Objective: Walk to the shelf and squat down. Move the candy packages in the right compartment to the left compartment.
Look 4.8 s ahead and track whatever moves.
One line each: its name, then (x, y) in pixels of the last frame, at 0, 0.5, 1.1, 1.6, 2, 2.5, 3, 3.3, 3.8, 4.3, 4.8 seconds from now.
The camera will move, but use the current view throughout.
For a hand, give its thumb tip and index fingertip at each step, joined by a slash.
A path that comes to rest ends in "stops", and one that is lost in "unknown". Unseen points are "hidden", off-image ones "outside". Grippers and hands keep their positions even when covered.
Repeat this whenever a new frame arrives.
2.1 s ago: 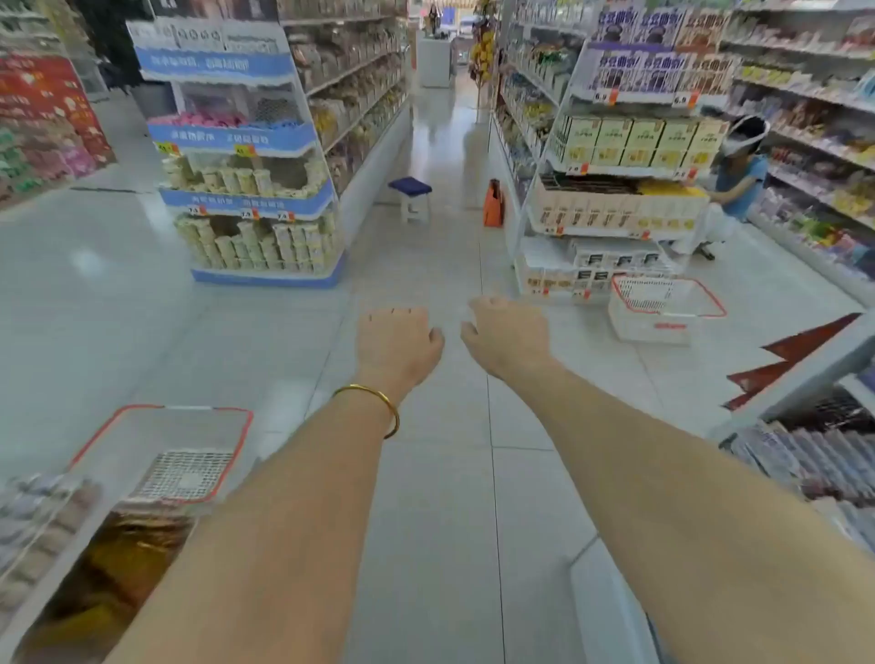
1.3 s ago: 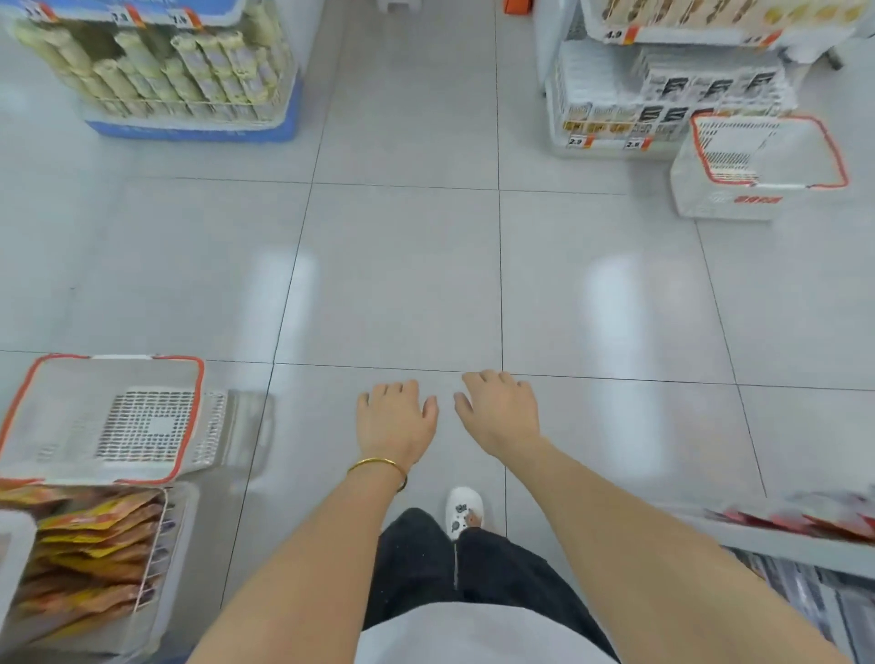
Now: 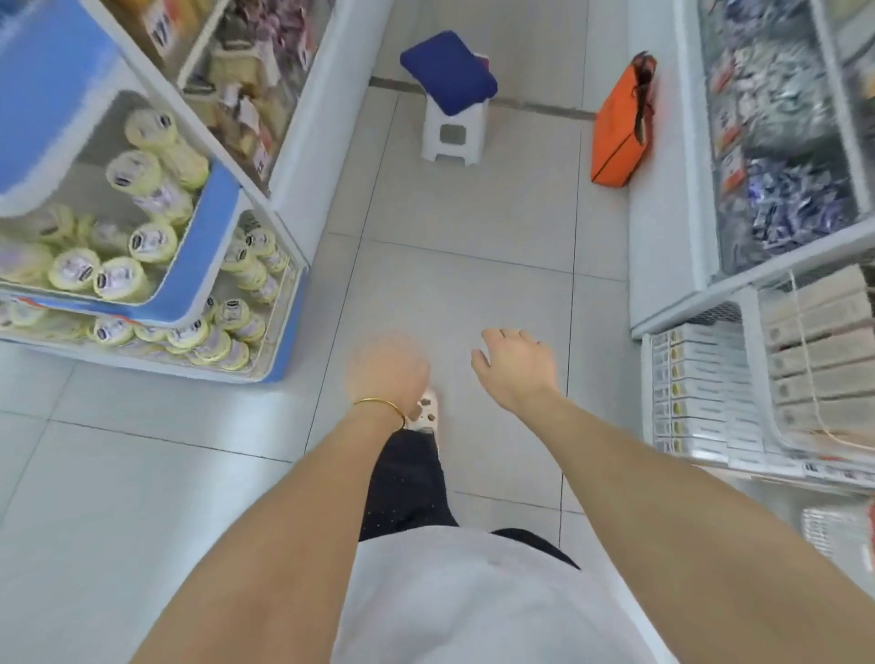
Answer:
clear bin of pink-purple candy: (280, 34) (280, 34) (280, 34) (280, 34) (280, 34) (280, 34) (270, 27) (259, 33) (261, 35) (274, 42) (275, 52)
left hand: (415, 354)/(403, 347) (402, 65)/(392, 75) outside outside outside outside (314, 7)/(308, 10) (313, 6)/(309, 17) outside/(307, 2) (331, 1)/(328, 8) outside
right hand: (482, 348)/(490, 339) (461, 45)/(468, 56) outside outside outside outside outside (320, 18)/(318, 6) (313, 2)/outside outside outside

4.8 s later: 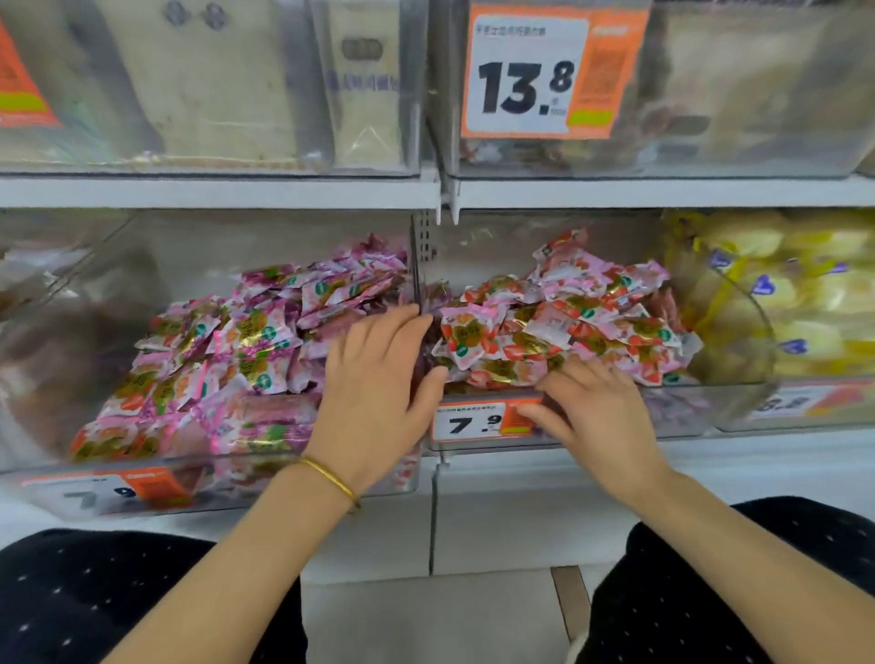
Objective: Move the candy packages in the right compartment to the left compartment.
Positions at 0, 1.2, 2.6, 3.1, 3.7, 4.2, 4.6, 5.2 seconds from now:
clear bin of red-pink candy: (574, 335) (579, 358) stops
left hand: (441, 364)/(424, 320) (432, 320)/(449, 291) (548, 308)/(541, 306) (537, 325)/(533, 324) (529, 312)/(525, 321) (533, 299)/(502, 283) (554, 294)/(541, 277) (567, 273)/(557, 277)
right hand: (519, 400)/(543, 394) (459, 398)/(446, 344) (589, 330)/(572, 274) (613, 315)/(577, 272) (601, 311)/(568, 287) (610, 304)/(579, 279) (615, 301)/(585, 279) (623, 300)/(591, 280)

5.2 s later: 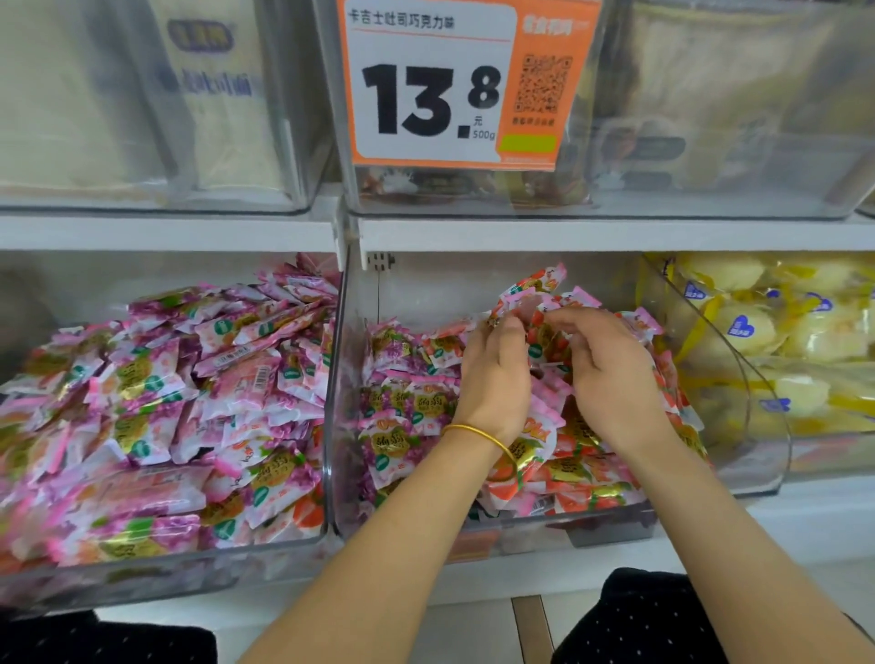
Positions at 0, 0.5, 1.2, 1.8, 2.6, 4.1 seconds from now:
left hand: (519, 312)/(512, 308) (374, 347)/(360, 292) (338, 354)/(342, 296) (336, 354)/(341, 295) (334, 356)/(342, 296) (222, 515)/(243, 465)
right hand: (584, 341)/(550, 314) (411, 334)/(369, 314) (382, 359)/(380, 339) (372, 479)/(362, 407) (379, 384)/(377, 381) (255, 468)/(228, 456)

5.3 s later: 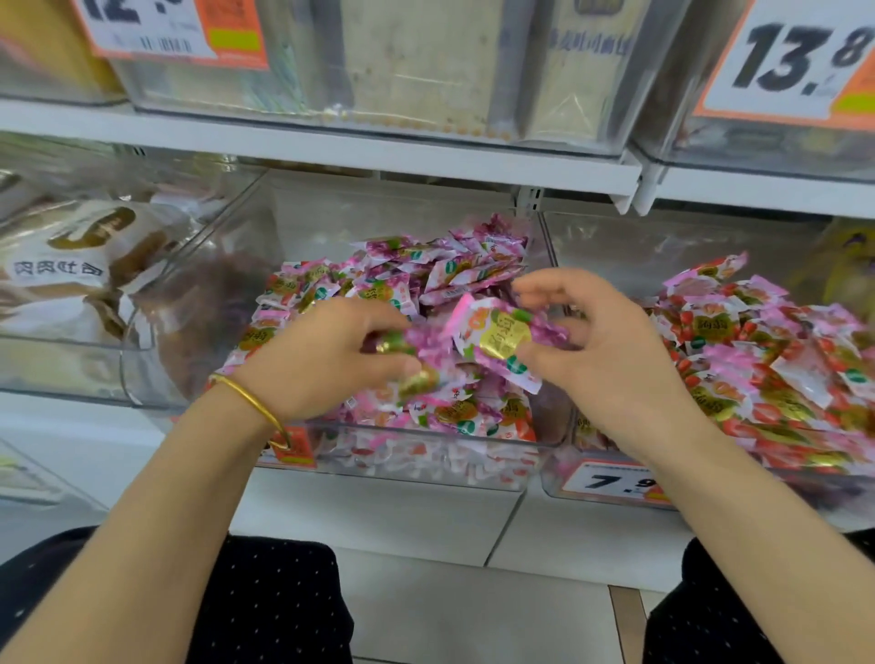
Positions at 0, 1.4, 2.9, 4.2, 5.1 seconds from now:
handful of pink candy packets: (485, 342) (587, 271) (583, 298) hidden hidden
handful of pink candy packets: hidden hidden (517, 318) (639, 315) (568, 286)
left hand: (429, 360)/(414, 348) (563, 303)/(557, 291) (499, 330)/(524, 310) (567, 312)/(590, 268) (568, 303)/(573, 274)
right hand: (513, 347)/(508, 285) (571, 277)/(590, 277) (616, 323)/(598, 302) (631, 298)/(661, 278) (567, 256)/(567, 273)

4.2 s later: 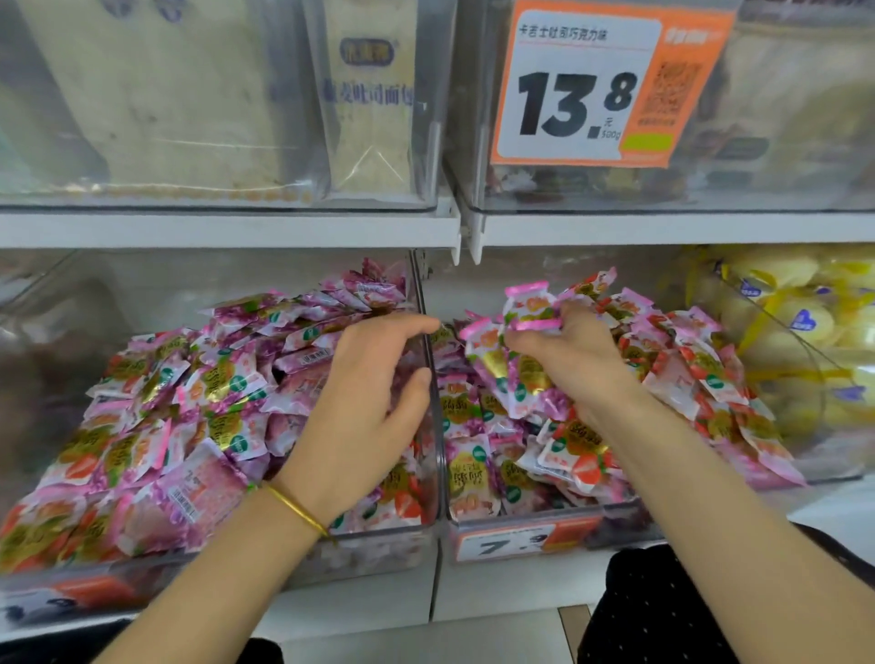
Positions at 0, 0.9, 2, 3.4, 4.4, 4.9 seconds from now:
handful of pink candy packets: (517, 349) (448, 319) (450, 333) (462, 352) stops
small stack of pink candy packets: hidden hidden hidden (351, 348) (422, 373) (383, 351)
pink candy packets with gold labels: hidden hidden hidden hidden (508, 317) (488, 470)
left hand: (426, 370)/(445, 317) (428, 359)/(436, 322) (431, 356)/(437, 321) (344, 358)/(354, 345) (421, 359)/(438, 332) (371, 342)/(390, 321)
right hand: (503, 335)/(534, 307) (447, 291)/(451, 308) (447, 358)/(446, 325) (464, 351)/(451, 335) (500, 321)/(489, 315) (440, 452)/(451, 424)

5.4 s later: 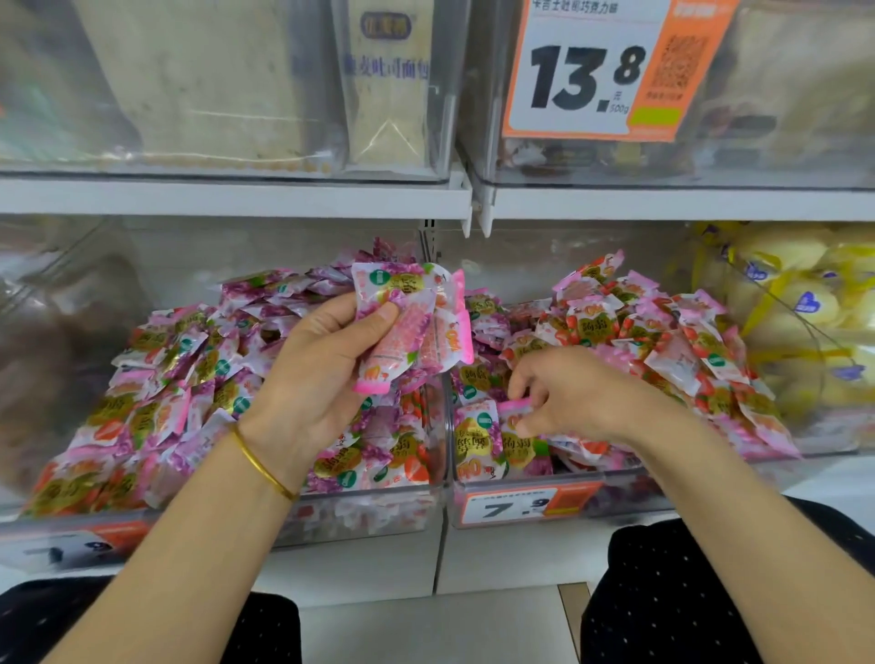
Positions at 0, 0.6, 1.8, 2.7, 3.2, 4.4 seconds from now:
small stack of pink candy packets: (407, 322) (422, 319) (486, 329) (492, 347) (494, 329) (505, 324)
left hand: (397, 310)/(416, 290) (423, 316)/(427, 294) (418, 330)/(439, 302) (423, 329)/(443, 299) (500, 347)/(488, 349) (464, 319)/(449, 267)
right hand: (512, 427)/(506, 395) (414, 342)/(443, 267) (486, 329)/(485, 297) (485, 337)/(469, 310) (488, 363)/(486, 349) (513, 303)/(510, 271)

